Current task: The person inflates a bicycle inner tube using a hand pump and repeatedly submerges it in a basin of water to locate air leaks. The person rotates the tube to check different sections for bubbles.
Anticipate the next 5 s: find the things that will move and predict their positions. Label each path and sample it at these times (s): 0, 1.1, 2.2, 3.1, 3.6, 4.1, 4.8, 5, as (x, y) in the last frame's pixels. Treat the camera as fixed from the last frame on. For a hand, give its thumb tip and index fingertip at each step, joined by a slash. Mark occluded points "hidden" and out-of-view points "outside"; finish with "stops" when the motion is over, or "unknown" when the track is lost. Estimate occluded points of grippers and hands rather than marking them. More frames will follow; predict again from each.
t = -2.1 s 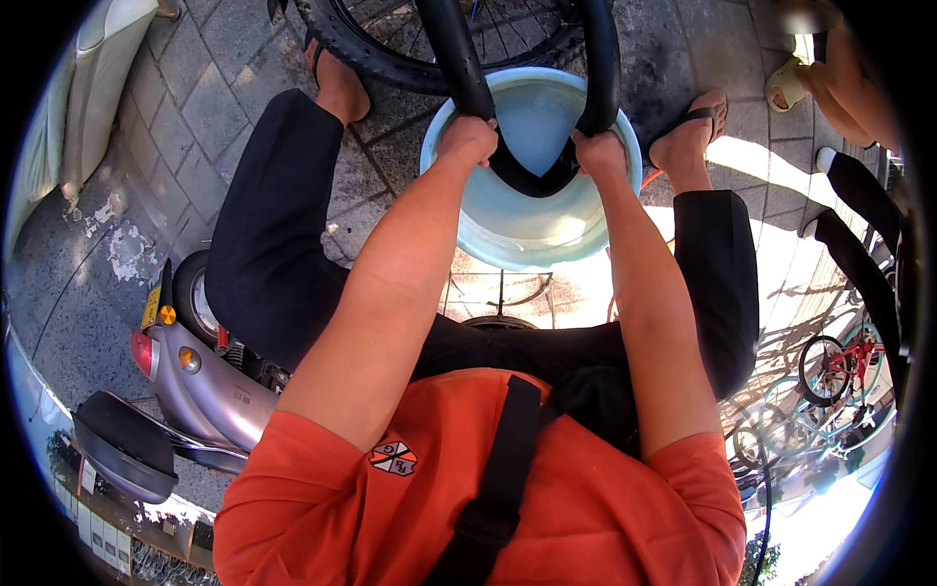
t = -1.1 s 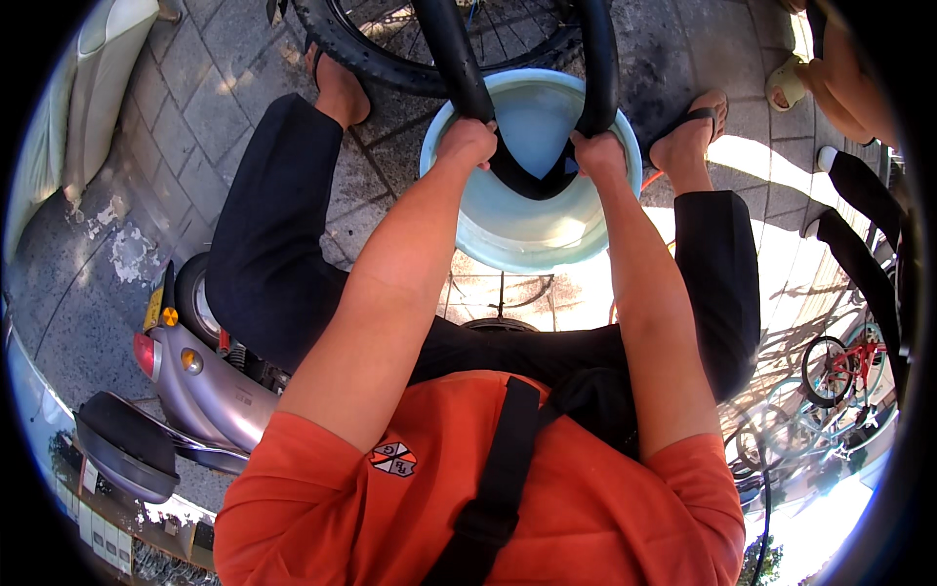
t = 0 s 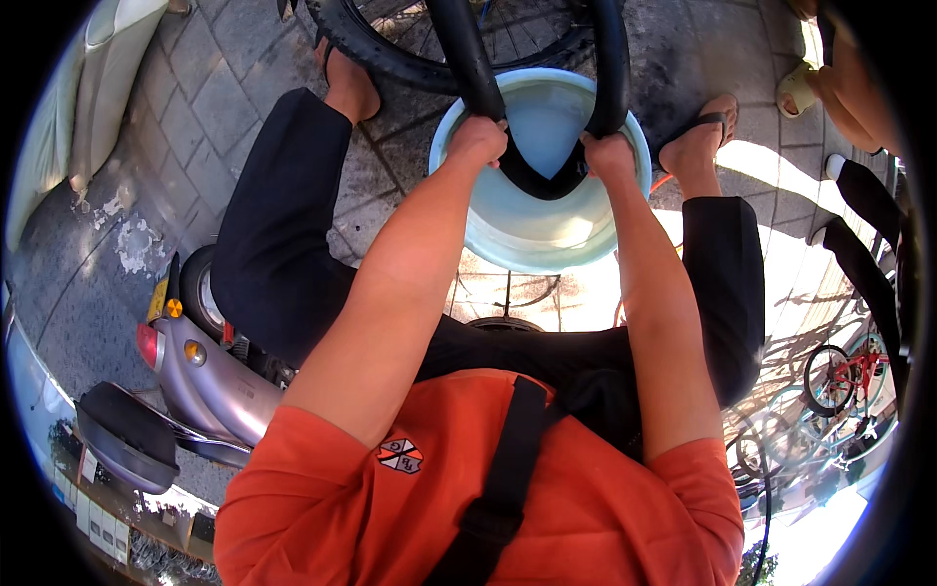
black bicycle inner tube: (548, 188) (537, 203) (454, 172) (464, 57) (500, 95) (539, 127) (568, 134) (582, 141)
left hand: (502, 127)/(488, 132) (500, 126)/(482, 149) (568, 180)/(551, 155) (419, 75)/(414, 45) (466, 122)/(466, 88) (518, 149)/(516, 115) (542, 150)/(536, 122) (558, 158)/(550, 135)
right hand: (582, 135)/(590, 150) (586, 154)/(601, 171) (636, 18)/(661, 24) outside outside outside (649, 5)/outside (662, 15)/outside

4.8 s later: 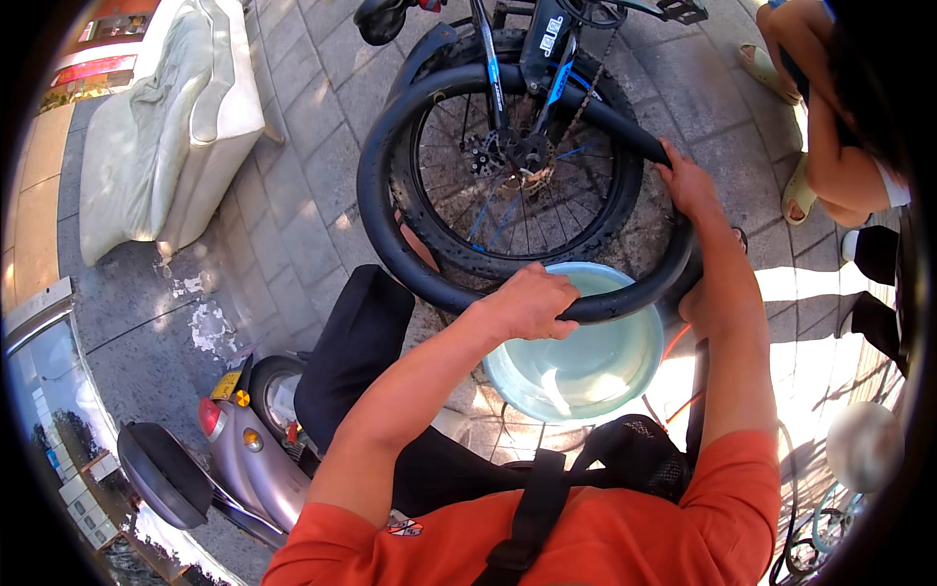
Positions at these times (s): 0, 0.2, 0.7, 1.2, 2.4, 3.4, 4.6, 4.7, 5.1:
black bicycle inner tube: (593, 308) (604, 312) (627, 314) (608, 361) (571, 350) (571, 345) (580, 343) stops
left hand: (567, 328)/(565, 303) (581, 333)/(575, 313) (602, 329)/(598, 309) (565, 370)/(568, 352) (518, 347)/(521, 339) (523, 343)/(522, 339) stops
right hand: (659, 165)/(662, 138) (671, 172)/(673, 144) (700, 195)/(703, 169) (691, 234)/(711, 207) (620, 322)/(636, 322) (611, 310)/(625, 314) stops

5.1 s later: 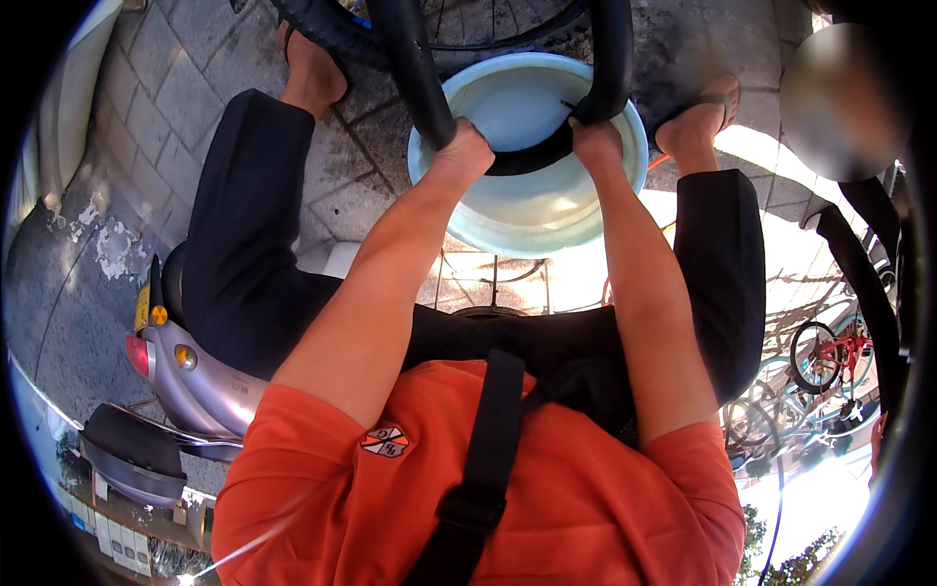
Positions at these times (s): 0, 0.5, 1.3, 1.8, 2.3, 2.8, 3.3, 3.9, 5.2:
black bicycle inner tube: (530, 160) (530, 159) (533, 156) (532, 158) (534, 158) (530, 170) (453, 178) (480, 177) (513, 163)
left hand: (466, 157)/(464, 156) (465, 158)/(464, 156) (467, 157)/(465, 156) (466, 158)/(465, 157) (467, 159)/(467, 157) (465, 168)/(470, 157) (579, 191)/(552, 147) (514, 1)/outside unknown
right hand: (570, 119)/(584, 122) (567, 120)/(580, 124) (566, 120)/(583, 127) (567, 118)/(582, 123) (567, 121)/(583, 121) (571, 132)/(585, 143) (580, 138)/(588, 164) outside outside

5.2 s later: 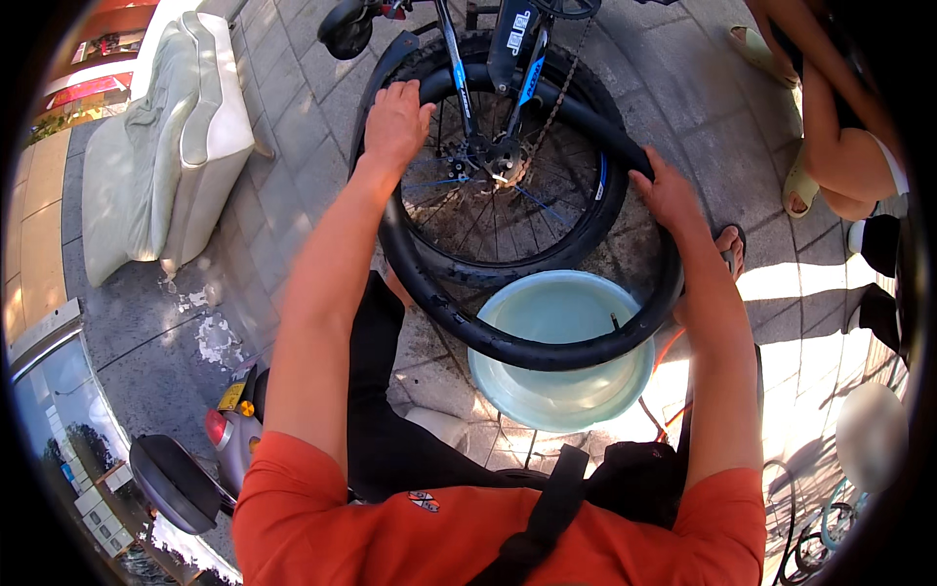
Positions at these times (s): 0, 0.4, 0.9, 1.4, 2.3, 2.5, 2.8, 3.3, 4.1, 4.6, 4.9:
black bicycle inner tube: (542, 356) (545, 358) (560, 354) (553, 379) (565, 336) (564, 335) (565, 335) (568, 333) stops
left hand: (434, 108)/(419, 80) (428, 128)/(407, 98) (516, 336)/(520, 305) (501, 378)/(513, 360) (522, 347)/(521, 339) stops
right hand: (637, 174)/(649, 147) (655, 213)/(674, 189) (648, 255)/(685, 235) (603, 311)/(637, 302) (599, 302)/(616, 310) stops

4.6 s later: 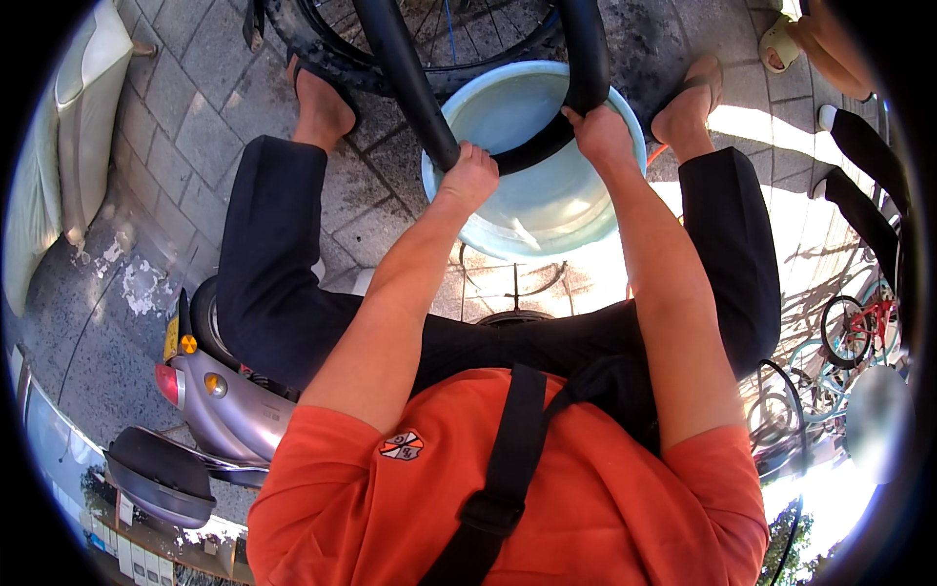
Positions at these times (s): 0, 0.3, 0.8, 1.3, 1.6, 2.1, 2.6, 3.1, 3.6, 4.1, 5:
black bicycle inner tube: (534, 149) (533, 150) (535, 150) (535, 150) (536, 151) (533, 150) (537, 192) (498, 181) (491, 187) (504, 181) (514, 177)
left hand: (480, 174)/(478, 165) (480, 174)/(478, 166) (481, 174)/(479, 165) (480, 174)/(478, 166) (480, 173)/(478, 165) (479, 175)/(478, 165) (480, 196)/(481, 185) (376, 2)/outside outside outside (411, 191)/(423, 141)

